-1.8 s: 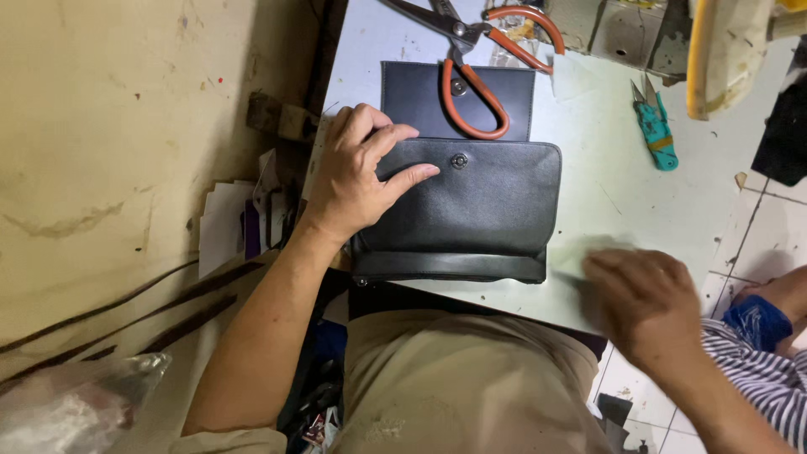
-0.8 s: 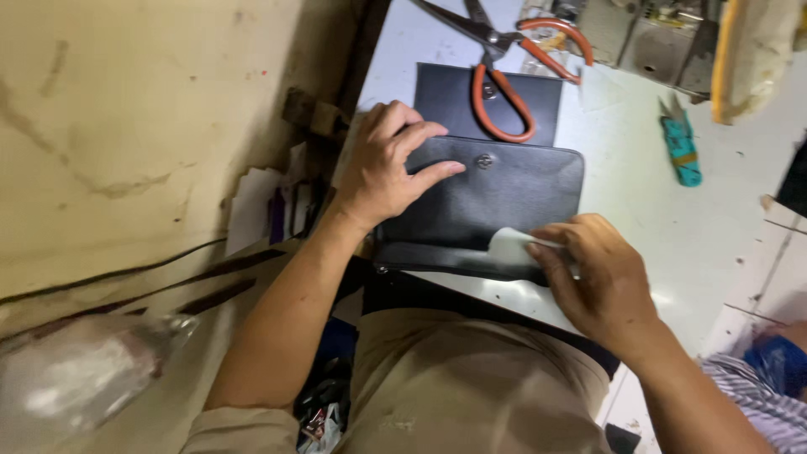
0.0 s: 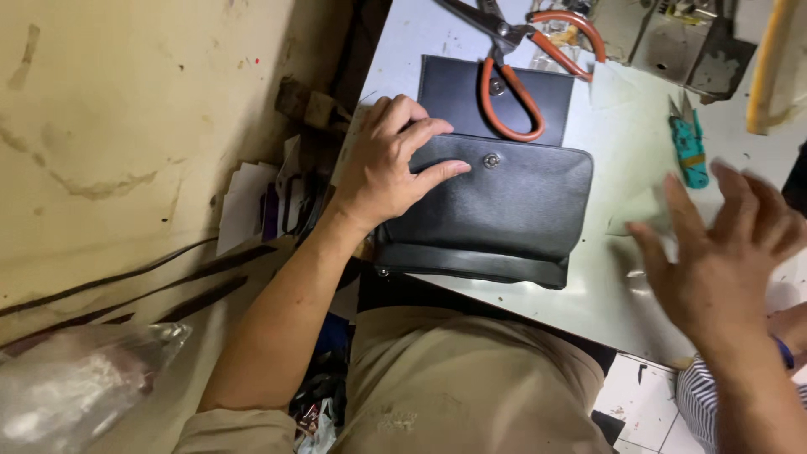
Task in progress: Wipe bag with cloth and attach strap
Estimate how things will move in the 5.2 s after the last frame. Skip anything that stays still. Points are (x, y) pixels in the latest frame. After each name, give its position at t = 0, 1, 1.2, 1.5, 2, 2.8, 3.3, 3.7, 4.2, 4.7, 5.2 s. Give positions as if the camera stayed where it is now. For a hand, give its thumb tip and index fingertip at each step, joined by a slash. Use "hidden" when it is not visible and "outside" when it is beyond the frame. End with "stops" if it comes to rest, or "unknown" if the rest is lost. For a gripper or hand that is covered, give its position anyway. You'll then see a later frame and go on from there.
white translucent wiping cloth: (638, 211) (638, 211) (638, 211) (638, 211) (406, 240) (546, 258) (567, 258) (584, 258) (603, 234) (650, 251) (512, 241)
left hand: (466, 169)/(447, 131) (467, 166)/(450, 128) (466, 166)/(449, 127) (465, 164)/(447, 128) (463, 165)/(445, 133) (463, 167)/(444, 134) (462, 167)/(450, 130) (461, 167)/(444, 132) (462, 165)/(444, 126) (463, 165)/(445, 126) (451, 155)/(439, 126)
right hand: (631, 222)/(668, 184) (547, 255)/(576, 198) (500, 250)/(533, 190) (632, 257)/(693, 216) (391, 282)/(368, 262) (566, 309)/(532, 278) (431, 275)/(410, 256) (610, 271)/(590, 246) (629, 269)/(610, 239) (667, 272)/(646, 251) (524, 305)/(490, 275)

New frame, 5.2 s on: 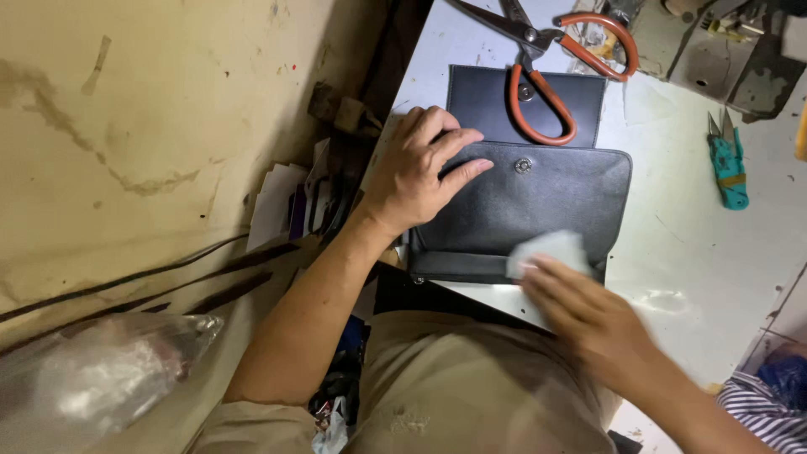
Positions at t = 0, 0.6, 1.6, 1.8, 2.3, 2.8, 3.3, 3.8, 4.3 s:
white translucent wiping cloth: (549, 255) hidden (755, 243) stops
right hand: (557, 320)/(522, 288) (663, 306)/(665, 273) (540, 256)/(575, 225) (576, 258)/(593, 238) (606, 263)/(614, 256) (584, 259)/(589, 254) (547, 259)/(570, 245) (558, 262)/(583, 250) (583, 261)/(594, 255)

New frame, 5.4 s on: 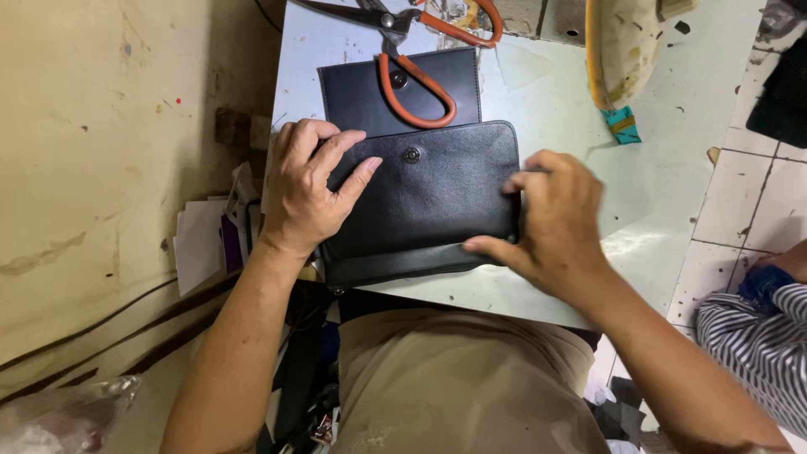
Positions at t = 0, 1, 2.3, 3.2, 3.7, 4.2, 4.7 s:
right hand: (468, 240)/(511, 189) (572, 208)/(561, 207) (510, 280)/(487, 249) (535, 253)/(526, 239) (521, 218)/(551, 174) (503, 233)/(539, 161) (491, 236)/(526, 152)

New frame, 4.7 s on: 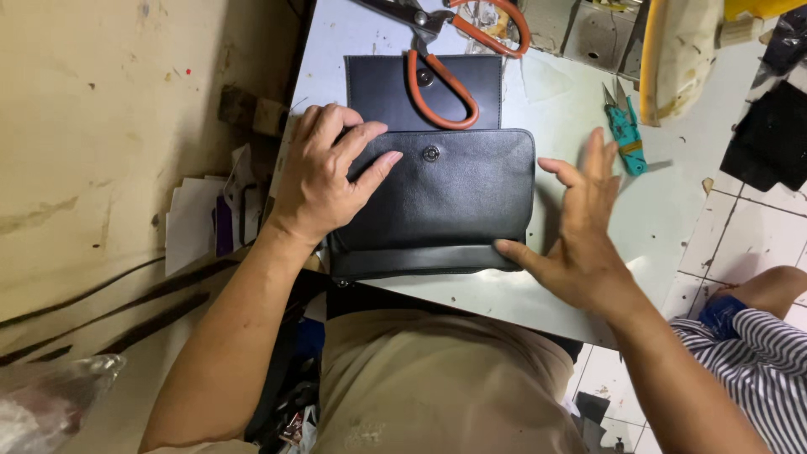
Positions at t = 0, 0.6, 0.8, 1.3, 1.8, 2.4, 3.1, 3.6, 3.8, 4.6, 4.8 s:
right hand: (500, 242)/(542, 164) (462, 247)/(510, 152) (503, 239)/(549, 159) (509, 243)/(545, 165) (530, 233)/(567, 161) (514, 217)/(538, 170) (504, 306)/(500, 234) (545, 293)/(548, 242) (499, 296)/(495, 275) (535, 269)/(534, 258) (493, 247)/(510, 230)

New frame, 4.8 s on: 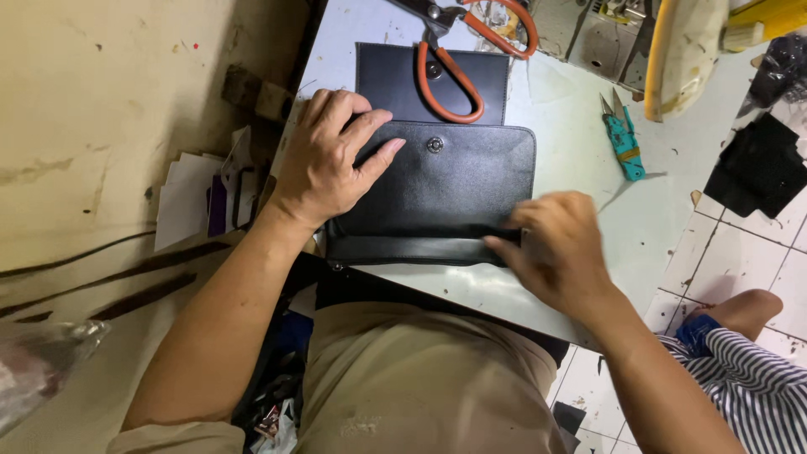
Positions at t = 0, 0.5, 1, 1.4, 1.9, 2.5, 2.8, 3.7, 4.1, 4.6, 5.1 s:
right hand: (490, 243)/(508, 227) (491, 248)/(494, 235) (484, 242)/(490, 232) (494, 245)/(496, 236) (486, 237)/(496, 234) (493, 236)/(503, 235) (481, 221)/(496, 221) (573, 200)/(603, 154) (501, 232)/(548, 207) (511, 236)/(554, 196) (510, 240)/(566, 161)

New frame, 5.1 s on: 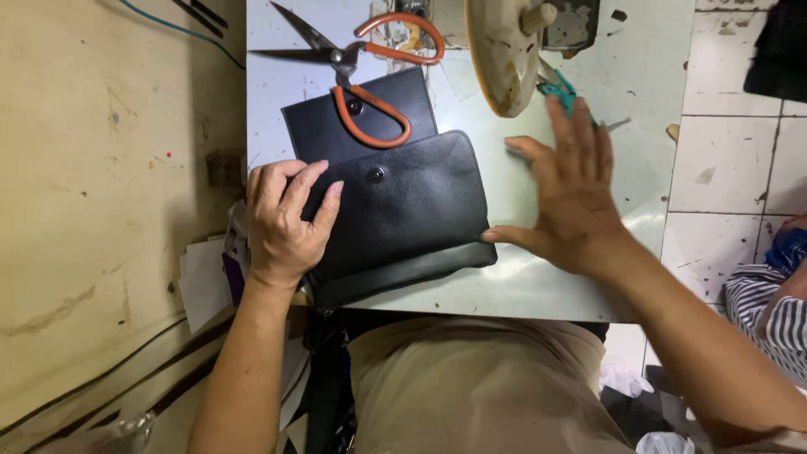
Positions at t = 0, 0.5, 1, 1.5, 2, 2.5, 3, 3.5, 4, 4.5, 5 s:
white translucent wiping cloth: (628, 177) (628, 177) (628, 177) (628, 177) (628, 177) (554, 192) (482, 206) (399, 260) (378, 253) (560, 202) (417, 258)
small translucent scrap: (463, 79) (463, 79) (463, 79) (463, 79) (446, 227) hidden hidden hidden hidden (435, 111) (435, 111)
left hand: (336, 184)/(323, 164) (326, 182)/(310, 175) (320, 184)/(306, 187) (310, 192)/(297, 194) (323, 178)/(303, 185) (319, 182)/(298, 183) stops
right hand: (484, 238)/(512, 145) (460, 245)/(499, 144) (483, 247)/(509, 224) (449, 100)/(461, 48) (487, 223)/(464, 216) (575, 142)/(579, 87) (524, 212)/(503, 202) (425, 290)/(383, 287) (388, 284)/(363, 278) (597, 215)/(564, 195) (448, 292)/(406, 280)

